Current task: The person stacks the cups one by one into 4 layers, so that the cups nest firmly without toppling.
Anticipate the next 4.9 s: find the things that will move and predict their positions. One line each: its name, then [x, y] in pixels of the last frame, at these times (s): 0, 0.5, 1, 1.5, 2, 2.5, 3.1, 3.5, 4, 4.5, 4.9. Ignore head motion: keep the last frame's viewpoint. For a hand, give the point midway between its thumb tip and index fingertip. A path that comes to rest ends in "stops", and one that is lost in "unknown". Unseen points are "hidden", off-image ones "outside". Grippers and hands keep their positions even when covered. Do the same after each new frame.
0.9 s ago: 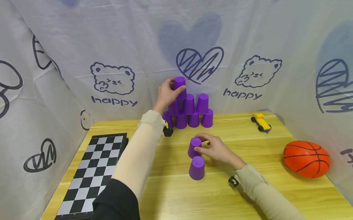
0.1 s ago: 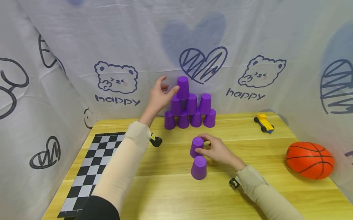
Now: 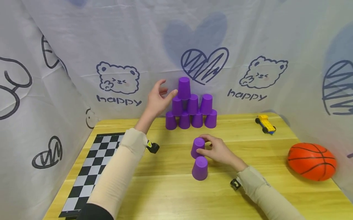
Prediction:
purple plastic cup: [198, 147] [202, 134] [205, 109] [203, 93] [203, 88] stops
purple plastic cup: [200, 167] [200, 167] [200, 167] [200, 167] [200, 168] [200, 168] [200, 167] [200, 168] [199, 163] [190, 129] [186, 102]
left hand: [170, 87] [173, 113] [185, 136] [195, 153] [198, 162] [199, 163] [199, 164] [199, 165] [198, 159] [189, 128] [185, 101]
right hand: [195, 142] [200, 129] [203, 105] [201, 89] [202, 85] [201, 84] [200, 84] [200, 84] [201, 83] [212, 93] [213, 104]

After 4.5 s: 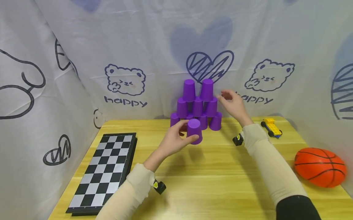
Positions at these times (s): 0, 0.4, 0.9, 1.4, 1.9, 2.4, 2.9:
purple plastic cup: [194, 131] [190, 103] [191, 79] [196, 74] [196, 71] [198, 70] [200, 70]
left hand: [194, 129] [190, 103] [190, 79] [195, 74] [194, 71] stops
right hand: [216, 95] [218, 107] [216, 114] stops

